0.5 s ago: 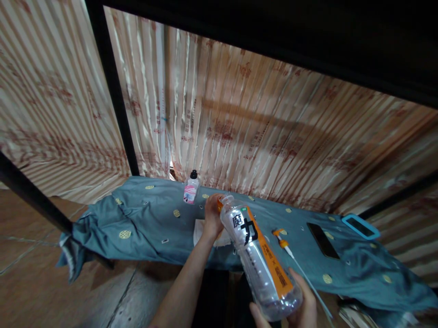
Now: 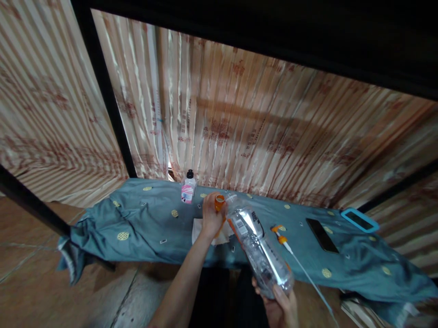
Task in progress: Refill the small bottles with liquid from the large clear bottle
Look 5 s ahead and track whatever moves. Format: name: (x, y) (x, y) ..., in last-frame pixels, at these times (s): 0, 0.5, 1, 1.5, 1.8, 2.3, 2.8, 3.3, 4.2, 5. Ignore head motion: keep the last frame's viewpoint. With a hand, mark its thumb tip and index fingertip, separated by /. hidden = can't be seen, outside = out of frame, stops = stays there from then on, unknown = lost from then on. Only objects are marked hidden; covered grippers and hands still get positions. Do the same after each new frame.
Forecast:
large clear bottle with orange label: (259, 248) (262, 250) (257, 252) (208, 250) (194, 247) (172, 211) (174, 210) stops
small round white bottle cap: hidden hidden hidden (264, 237) (264, 237) (264, 237) (264, 237) (260, 236) (246, 227) (253, 240)
left hand: (224, 201)/(221, 197) (226, 203)/(220, 196) (218, 208)/(213, 196) (214, 258)/(206, 236) (201, 250)/(190, 240) (184, 218)/(169, 208) (183, 218)/(168, 208) (183, 256)/(179, 248) (227, 211)/(218, 195) (226, 211)/(218, 195)
right hand: (274, 281)/(273, 266) (289, 283)/(273, 270) (283, 285)/(260, 267) (233, 267)/(216, 269) (215, 255)/(197, 264) (240, 263)/(233, 257) (265, 247)/(269, 244) (255, 236)/(259, 232) (241, 228)/(243, 225) (278, 246)/(283, 243)

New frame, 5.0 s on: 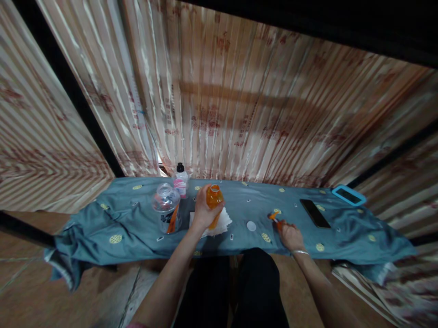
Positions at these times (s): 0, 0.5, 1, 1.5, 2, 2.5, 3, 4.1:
orange pump head with white tube: (279, 223) (281, 219) (286, 211) (297, 194) (223, 173) (216, 185) stops

